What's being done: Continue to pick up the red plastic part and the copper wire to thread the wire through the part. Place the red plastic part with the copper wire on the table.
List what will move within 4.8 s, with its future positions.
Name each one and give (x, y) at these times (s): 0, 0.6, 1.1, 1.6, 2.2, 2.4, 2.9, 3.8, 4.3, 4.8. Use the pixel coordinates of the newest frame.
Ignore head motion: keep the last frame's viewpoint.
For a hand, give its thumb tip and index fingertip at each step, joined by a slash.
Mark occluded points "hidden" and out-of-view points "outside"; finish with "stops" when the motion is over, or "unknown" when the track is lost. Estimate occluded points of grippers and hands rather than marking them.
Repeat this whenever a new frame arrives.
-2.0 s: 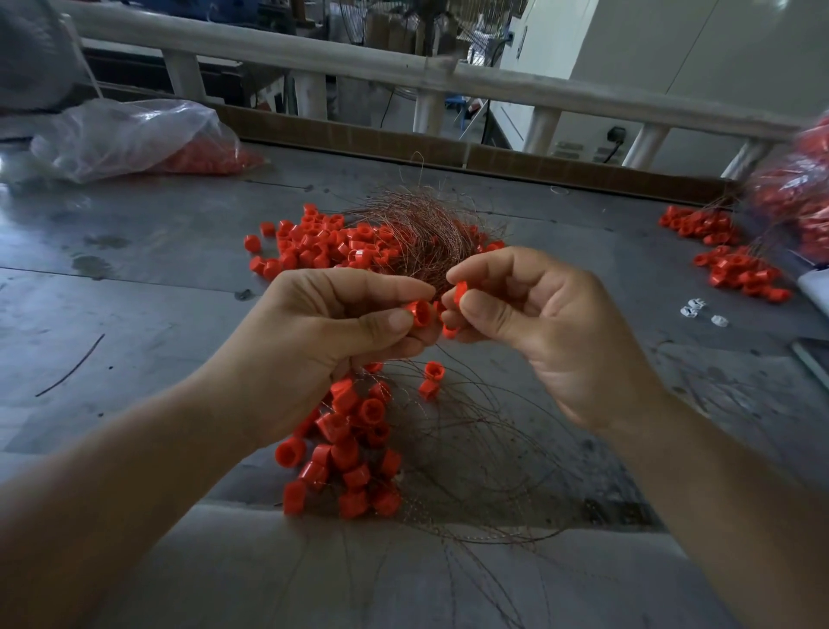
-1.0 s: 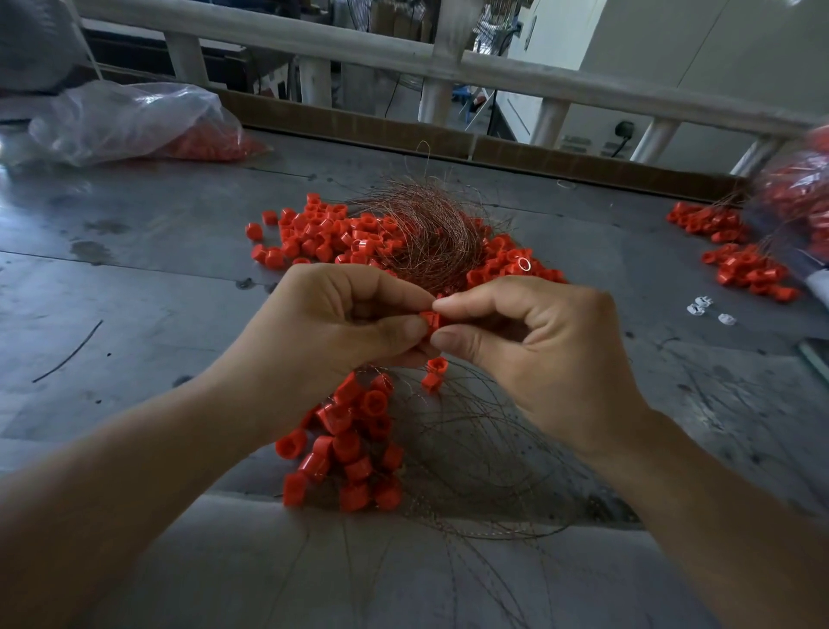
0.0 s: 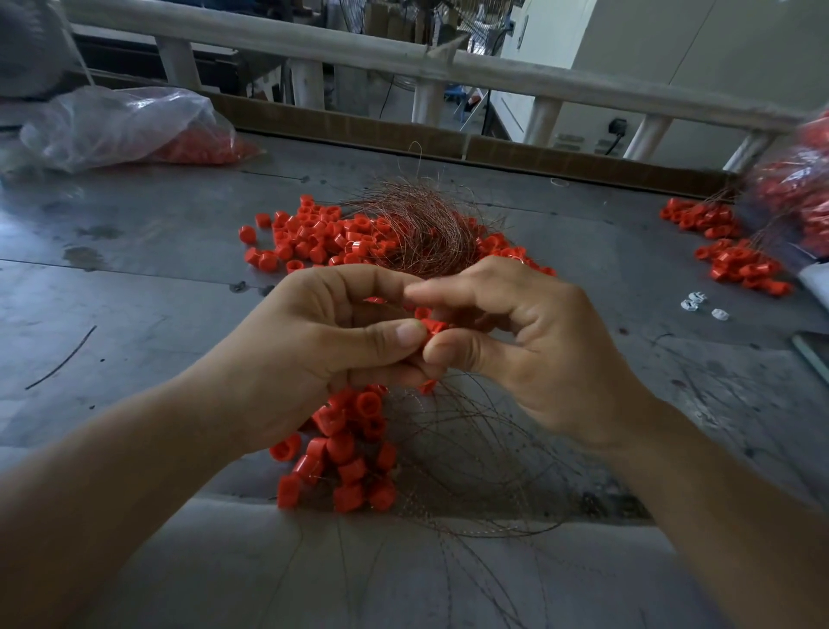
red plastic cap: (433, 329) (443, 337) (436, 328) (415, 293) hidden hidden hidden hidden hidden hidden
thin copper wire: hidden hidden hidden (440, 319) (424, 298) (425, 293) (413, 298) (417, 359) (429, 426) (429, 426)
left hand: (419, 347)/(452, 310) (458, 370)/(464, 245) (457, 390)/(462, 234) (413, 303)/(447, 257) (353, 302)/(366, 266) (342, 287)/(354, 259) (335, 280)/(344, 253) (378, 353)/(383, 337) (289, 270)/(300, 234) (318, 284)/(322, 273)
right hand: (407, 349)/(402, 282) (410, 329)/(417, 340) (417, 336)/(413, 292) (407, 340)/(407, 292) (465, 301)/(462, 300) (475, 288)/(469, 300) (476, 313)/(471, 313) (443, 373)/(469, 374) (443, 352)/(471, 355) (445, 340)/(470, 350)

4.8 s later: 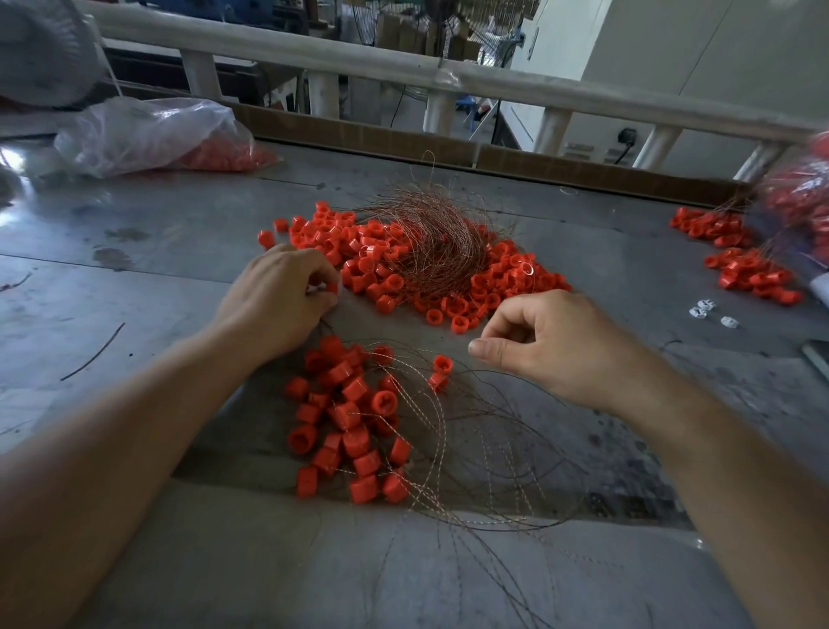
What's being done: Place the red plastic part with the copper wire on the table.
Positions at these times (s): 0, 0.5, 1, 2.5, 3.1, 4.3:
red plastic cap: hidden (366, 275) (365, 274) (420, 299) (428, 324) (427, 305)
thin copper wire: hidden hidden hidden (448, 274) (442, 310) (458, 285)
left hand: (334, 287)/(337, 277) (378, 287)/(381, 269) (377, 287)/(380, 266) (432, 326)/(440, 288) (436, 352)/(450, 314) (423, 339)/(437, 290)
right hand: (458, 342)/(482, 353) (469, 288)/(469, 279) (451, 289)/(458, 252) (467, 264)/(458, 260) (454, 298)/(446, 292) (476, 268)/(489, 280)

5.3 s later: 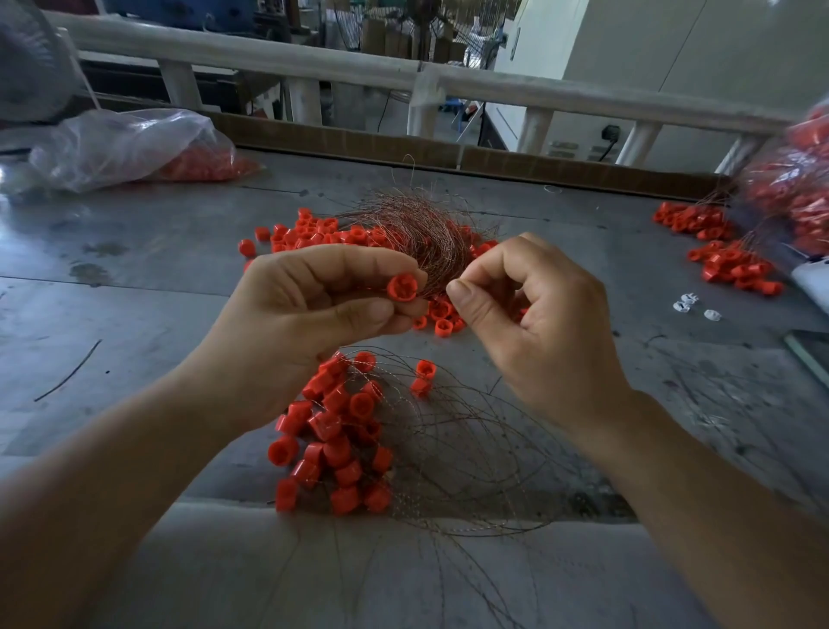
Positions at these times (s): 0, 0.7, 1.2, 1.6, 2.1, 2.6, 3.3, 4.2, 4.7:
red plastic cap: (403, 287) (403, 293) (395, 292) (399, 292) (399, 294) (404, 309) (405, 315) (409, 321) (411, 326)
thin copper wire: (435, 291) (428, 304) (468, 277) hidden hidden hidden hidden hidden hidden
small red plastic insert: hidden hidden hidden hidden hidden (459, 283) (434, 300) (418, 319) hidden
left hand: (389, 318)/(417, 271) (387, 323)/(423, 283) (386, 317)/(415, 284) (385, 317)/(419, 287) (388, 316)/(418, 290) (393, 330)/(425, 297) (402, 334)/(436, 296) (406, 338)/(426, 313) (408, 343)/(436, 317)
right hand: (448, 278)/(464, 294) (419, 314)/(437, 319) (505, 257)/(507, 262) (467, 304)/(455, 286) (459, 316)/(465, 303) (461, 311)/(458, 281) (431, 313)/(424, 286) (405, 333)/(403, 304) (407, 339)/(407, 287)

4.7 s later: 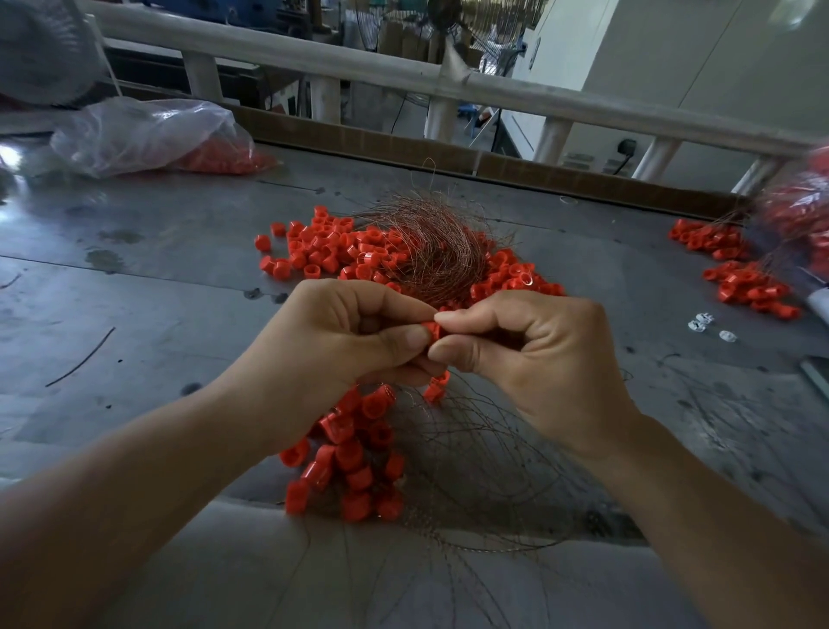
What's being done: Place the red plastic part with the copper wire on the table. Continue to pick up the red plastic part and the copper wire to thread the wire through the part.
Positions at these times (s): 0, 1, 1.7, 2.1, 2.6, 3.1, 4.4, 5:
red plastic cap: (431, 332) (445, 353) (444, 351) (416, 315) (396, 344) (382, 364) (369, 384) hidden
thin copper wire: hidden hidden hidden hidden (442, 320) (434, 368) (427, 433) hidden
left hand: (428, 349)/(458, 325) (436, 372)/(454, 320) (483, 404)/(476, 264) (419, 303)/(446, 256) (390, 357)/(403, 296) (384, 375)/(395, 364) (344, 294)/(348, 282) (381, 303)/(386, 281)
right hand: (426, 345)/(428, 292) (419, 374)/(406, 306) (424, 355)/(422, 357) (423, 358)/(414, 294) (474, 314)/(484, 329) (472, 373)/(484, 389) (478, 320)/(500, 341) (457, 305)/(454, 283)

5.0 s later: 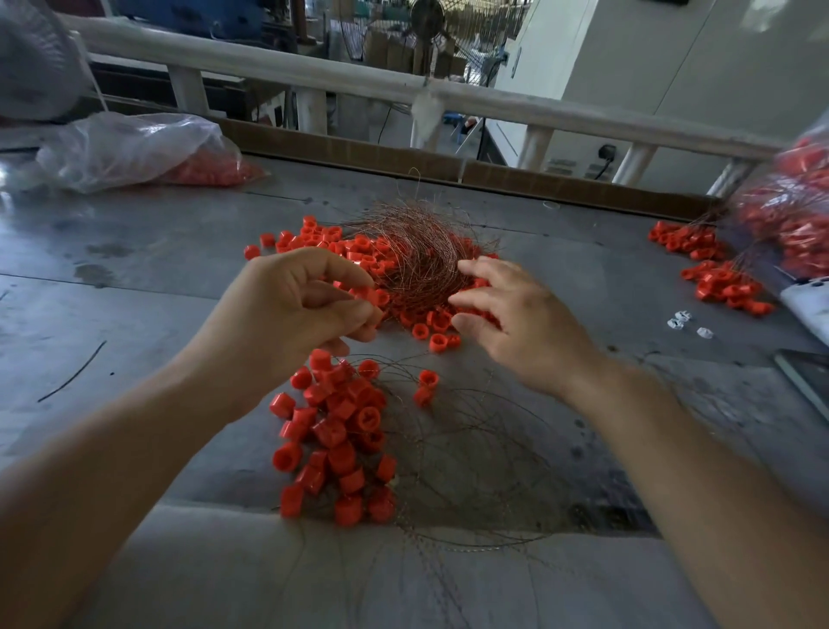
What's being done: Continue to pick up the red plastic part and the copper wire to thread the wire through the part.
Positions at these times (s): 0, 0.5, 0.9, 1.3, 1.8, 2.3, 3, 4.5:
red plastic cap: hidden hidden hidden hidden hidden (379, 307) (394, 306) (413, 326)
thin copper wire: hidden hidden hidden hidden (452, 290) (466, 278) (565, 197) (432, 328)
left hand: (372, 312)/(376, 290) (371, 313)/(376, 286) (379, 320)/(383, 292) (376, 321)/(383, 294) (377, 323)/(380, 295) (383, 321)/(388, 297) (389, 336)/(414, 305) (410, 359)/(437, 314)
right hand: (446, 311)/(443, 290) (445, 305)/(446, 281) (406, 350)/(404, 292) (402, 350)/(401, 294) (462, 288)/(464, 280) (473, 268)/(487, 273) (624, 176)/(631, 158) (430, 333)/(422, 328)

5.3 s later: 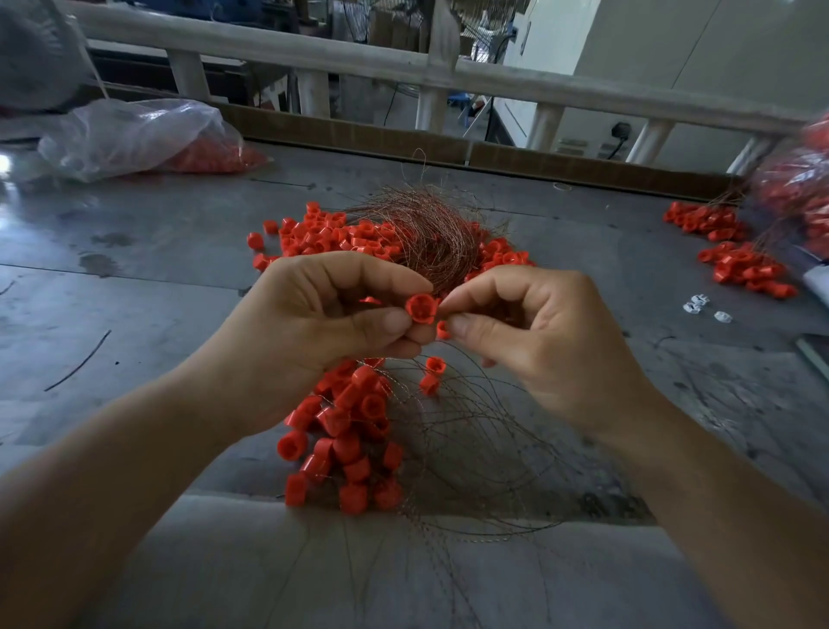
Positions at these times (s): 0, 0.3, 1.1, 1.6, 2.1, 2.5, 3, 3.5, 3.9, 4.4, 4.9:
red plastic cap: (421, 307) (420, 303) (412, 297) (411, 298) (415, 306) (416, 312) (413, 314) (416, 317) (417, 321) (420, 331) (426, 336)
thin copper wire: (439, 311) (445, 320) (490, 293) hidden hidden hidden hidden hidden hidden hidden hidden
small red plastic insert: hidden hidden hidden hidden (498, 281) (475, 297) (465, 302) (447, 307) (429, 318) (427, 331) hidden
left hand: (416, 337)/(441, 300) (401, 332)/(445, 287) (410, 319)/(435, 286) (395, 328)/(430, 296) (399, 326)/(437, 295) (403, 331)/(443, 299) (401, 335)/(440, 301) (408, 337)/(445, 292) (413, 345)/(438, 319) (412, 349)/(440, 322) (422, 349)/(461, 321)
right hand: (432, 321)/(429, 317) (439, 330)/(464, 296) (536, 284)/(537, 284) (531, 316)/(536, 317) (497, 281)/(480, 280) (478, 296)/(461, 287) (467, 317)/(449, 296) (433, 320)/(433, 288) (418, 339)/(417, 305) (418, 346)/(416, 292) (421, 351)/(419, 310)

